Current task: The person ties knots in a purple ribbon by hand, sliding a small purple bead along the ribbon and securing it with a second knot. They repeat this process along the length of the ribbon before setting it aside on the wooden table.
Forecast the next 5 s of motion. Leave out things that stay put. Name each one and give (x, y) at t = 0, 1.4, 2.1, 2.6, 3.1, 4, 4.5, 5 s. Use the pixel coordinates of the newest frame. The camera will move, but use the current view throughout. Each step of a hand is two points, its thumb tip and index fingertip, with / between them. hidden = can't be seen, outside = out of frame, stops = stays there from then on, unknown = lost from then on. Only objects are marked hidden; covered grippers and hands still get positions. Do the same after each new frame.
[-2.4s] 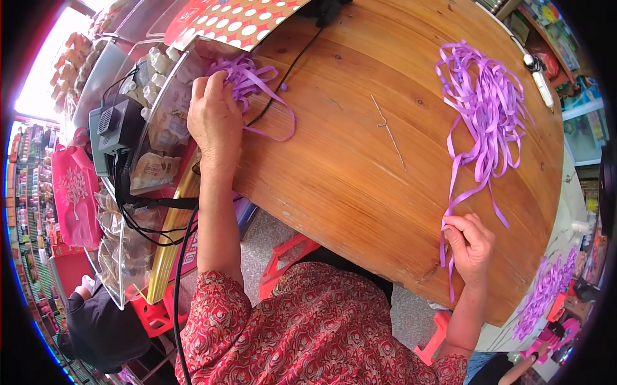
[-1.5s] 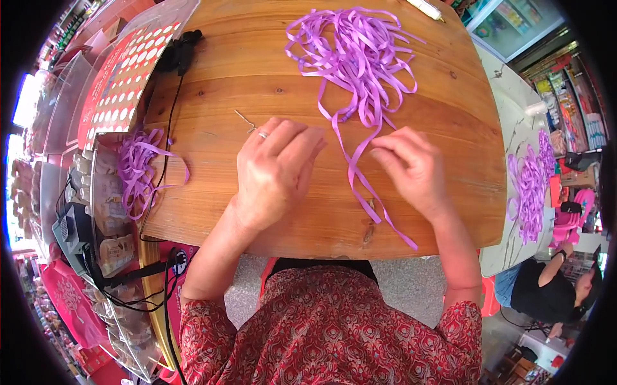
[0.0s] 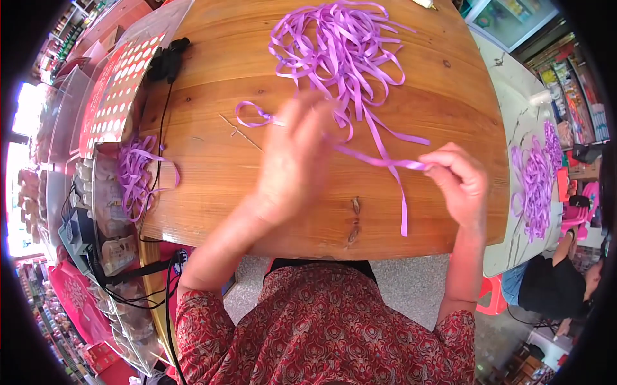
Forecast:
purple ribbon with beads: (349, 152) (305, 155) (314, 151) (316, 149) (315, 151) (318, 146) (313, 147) (313, 149)
left hand: (322, 140)/(335, 105) (390, 178)/(395, 172) (394, 169)/(396, 159) (392, 166)/(394, 164) (390, 166)/(390, 165) (385, 166)/(392, 160) (385, 167)/(387, 162) (386, 171)/(387, 172)
right hand: (429, 168)/(425, 158) (409, 189)/(412, 179) (402, 169)/(400, 152) (399, 178)/(399, 156) (412, 172)/(408, 161) (412, 177)/(408, 152) (400, 171)/(397, 151) (405, 170)/(399, 158)

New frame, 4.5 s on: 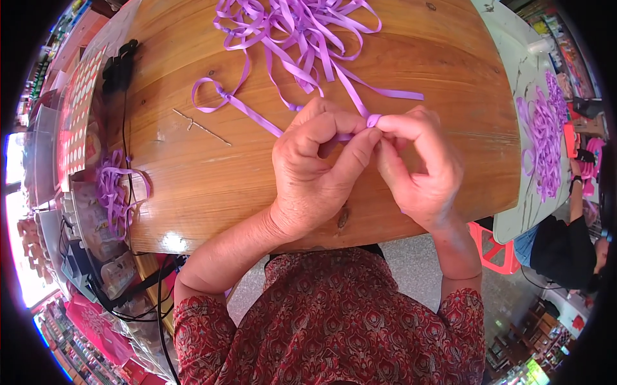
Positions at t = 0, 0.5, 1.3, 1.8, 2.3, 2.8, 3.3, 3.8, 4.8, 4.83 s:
purple ribbon with beads: (270, 127) (271, 130) (246, 121) (273, 125) (270, 126) (269, 128) (271, 122) (271, 122) (278, 112) (279, 113)
left hand: (366, 136)/(367, 130) (368, 140)/(370, 142) (352, 124)/(351, 119) (367, 133)/(368, 121) (366, 136)/(364, 131) (370, 140)/(368, 141) (373, 143)/(371, 132) (372, 141)/(368, 136) (364, 135)/(370, 125) (365, 137)/(371, 126)
right hand: (386, 139)/(378, 115) (393, 137)/(382, 124) (409, 157)/(397, 149) (387, 140)/(372, 112) (379, 144)/(379, 122) (386, 135)/(375, 113) (386, 134)/(392, 117) (390, 133)/(392, 130) (393, 131)/(396, 125) (394, 131)/(397, 126)

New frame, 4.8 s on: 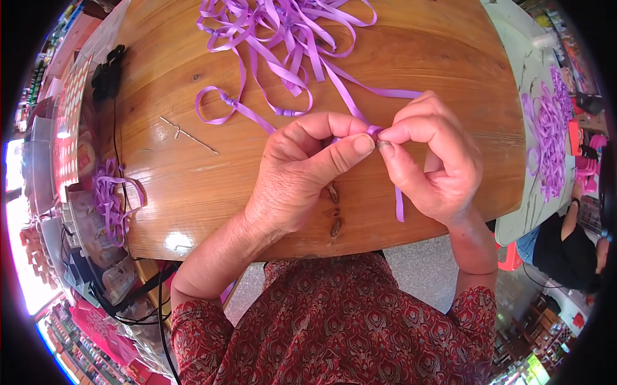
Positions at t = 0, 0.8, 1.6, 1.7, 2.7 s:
purple ribbon with beads: (262, 121) (262, 125) (252, 116) (252, 116) (291, 178)
left hand: (358, 146)/(365, 133) (362, 151)/(367, 144) (346, 144)/(347, 142) (345, 144)/(346, 141) (42, 159)/(50, 145)
right hand: (390, 138)/(394, 134) (401, 137)/(405, 115) (391, 151)/(395, 135) (393, 150)/(397, 134) (400, 192)/(400, 178)

